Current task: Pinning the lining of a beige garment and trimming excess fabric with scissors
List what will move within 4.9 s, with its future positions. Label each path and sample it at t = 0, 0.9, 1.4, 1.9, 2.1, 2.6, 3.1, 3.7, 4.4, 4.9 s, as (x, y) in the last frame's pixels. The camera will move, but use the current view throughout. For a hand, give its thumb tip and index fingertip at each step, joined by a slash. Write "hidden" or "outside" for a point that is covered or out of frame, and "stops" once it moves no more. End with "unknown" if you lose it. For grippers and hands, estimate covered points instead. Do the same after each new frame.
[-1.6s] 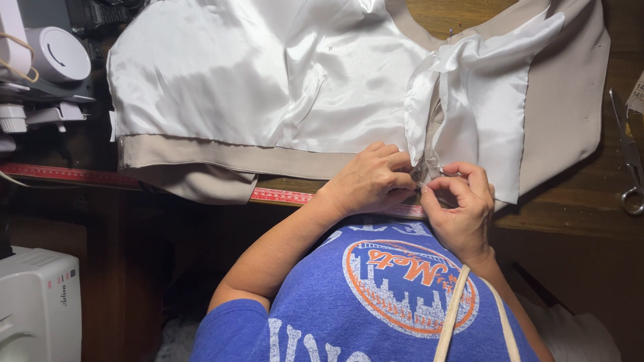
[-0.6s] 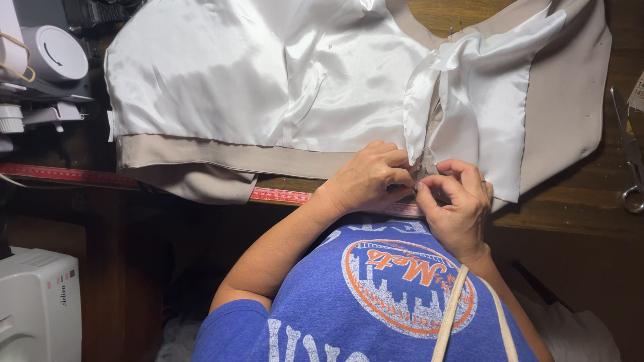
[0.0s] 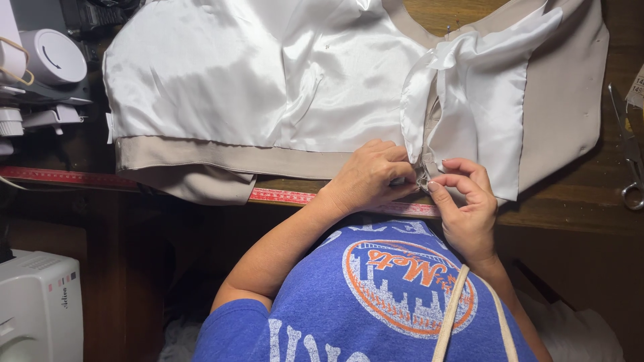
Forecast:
small green thread snips: hidden hidden (445, 219) (432, 195) (431, 193) hidden hidden hidden hidden (453, 255)
left hand: (415, 185)/(409, 180) (417, 181)/(416, 180) (423, 177)/(425, 174) (422, 181)/(422, 177) (420, 182)/(422, 179) (321, 208)/(319, 204) (419, 167)/(400, 174) (409, 177)/(400, 174) (421, 177)/(407, 160) (413, 178)/(407, 148)
right hand: (432, 183)/(434, 184) (443, 259)/(435, 245) (432, 222)/(421, 206) (424, 196)/(430, 211) (423, 197)/(428, 214) (446, 211)/(453, 201) (431, 177)/(431, 178) (421, 178)/(421, 172) (425, 177)/(426, 170) (429, 126)/(453, 89)

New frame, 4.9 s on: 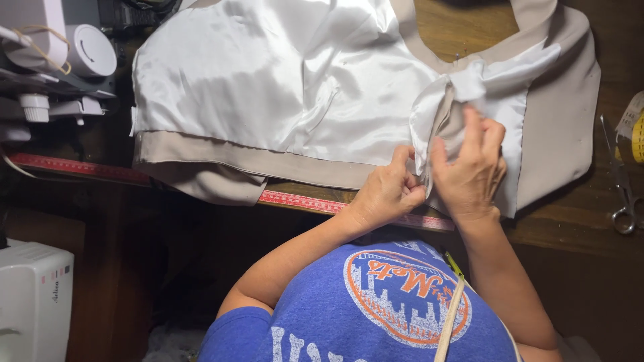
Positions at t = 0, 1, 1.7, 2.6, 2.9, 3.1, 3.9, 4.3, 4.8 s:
left hand: (421, 190)/(416, 161) (409, 188)/(429, 155) (425, 180)/(434, 158) (425, 176)/(436, 169) (418, 178)/(432, 158) (421, 176)/(435, 154) (433, 164)/(437, 146) (426, 180)/(436, 153) (422, 191)/(436, 151)
right hand: (439, 141)/(464, 108) (455, 147)/(452, 127) (447, 176)/(446, 159) (448, 145)/(454, 142) (434, 155)/(444, 137) (431, 153)/(441, 126) (466, 111)/(477, 97) (443, 171)/(447, 158) (423, 190)/(433, 167)

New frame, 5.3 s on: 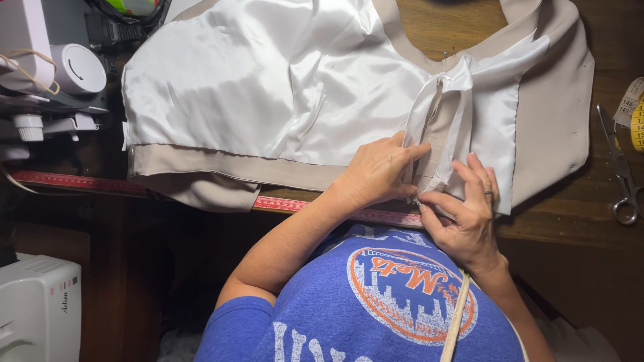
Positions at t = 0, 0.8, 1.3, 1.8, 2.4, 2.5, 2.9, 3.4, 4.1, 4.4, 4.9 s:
left hand: (412, 192)/(428, 145) (407, 197)/(407, 197) (407, 201)/(401, 198) (415, 197)/(411, 196) (419, 198)/(417, 191) (421, 198)/(418, 193) (416, 194)/(420, 198) (409, 198)/(423, 186) (415, 190)/(405, 185) (415, 194)/(400, 195) (418, 202)/(409, 203)
right hand: (423, 206)/(424, 197) (417, 197)/(422, 195) (416, 201)/(419, 200) (417, 200)/(420, 201) (422, 206)/(425, 205) (425, 207)/(428, 205) (430, 204)/(434, 200) (420, 204)/(425, 202) (427, 205)/(421, 199) (424, 189)/(419, 185) (423, 185)/(412, 176)

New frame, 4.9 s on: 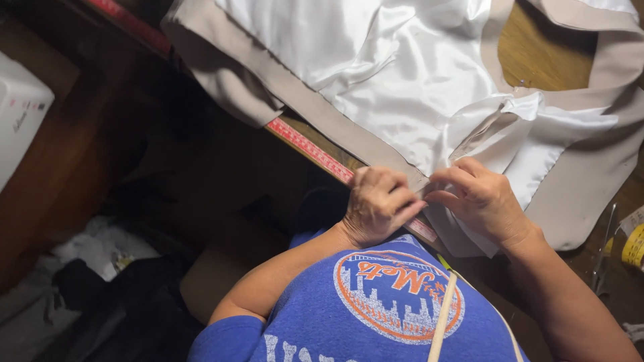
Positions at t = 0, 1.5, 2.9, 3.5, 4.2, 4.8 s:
beige vest with white satin lining: (428, 85) (437, 96) stops
left hand: (421, 202)/(411, 199) (426, 197)/(428, 195) (425, 193)/(428, 188) (425, 198)/(421, 195) (424, 191)/(429, 178) (424, 191)/(424, 161)
right hand: (430, 192)/(427, 178) (440, 177)/(425, 171) (447, 187)/(446, 191) (426, 175)/(424, 175) (455, 177)/(443, 175) (436, 181)/(439, 173)

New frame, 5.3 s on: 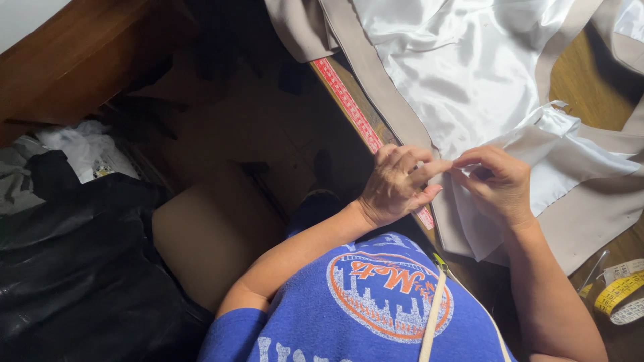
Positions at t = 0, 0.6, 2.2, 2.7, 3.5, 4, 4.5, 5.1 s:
beige vest with white satin lining: (485, 85) (499, 62) (487, 83) stops
left hand: (438, 182)/(448, 164) (438, 188)/(441, 182) (440, 185)/(438, 179) (438, 189)/(413, 184) (438, 184)/(432, 179) (442, 186)/(436, 188) stops
right hand: (452, 168)/(457, 166) (457, 187)/(452, 177) outside/(643, 69) (453, 173)/(455, 174) (451, 172)/(458, 172) (455, 171)/(461, 173) (452, 170)/(457, 169) (440, 165)/(444, 165)

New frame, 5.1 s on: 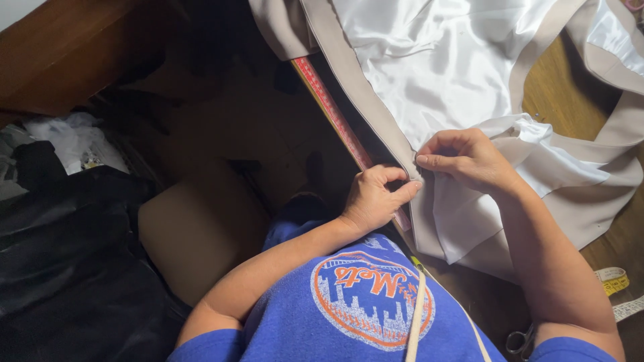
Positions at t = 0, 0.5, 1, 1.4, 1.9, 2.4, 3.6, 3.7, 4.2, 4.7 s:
beige vest with white satin lining: (459, 88) (458, 89) (459, 93) (459, 89) (469, 24) outside (424, 8) (424, 6) outside (468, 102)
left hand: (416, 184)/(410, 181) (410, 188)/(413, 180) (394, 184)/(397, 178) (400, 214)/(424, 185) (385, 34)/(439, 85) outside outside outside (453, 122)/(486, 117) (473, 271)/(487, 270)
right hand: (414, 163)/(418, 163) (412, 163)/(413, 159) (434, 214)/(437, 187) (495, 278)/(545, 286) (475, 103)/(536, 75) (348, 108)/(400, 101) (350, 132)/(402, 105) (353, 128)/(407, 102) (561, 137)/(513, 87) outside

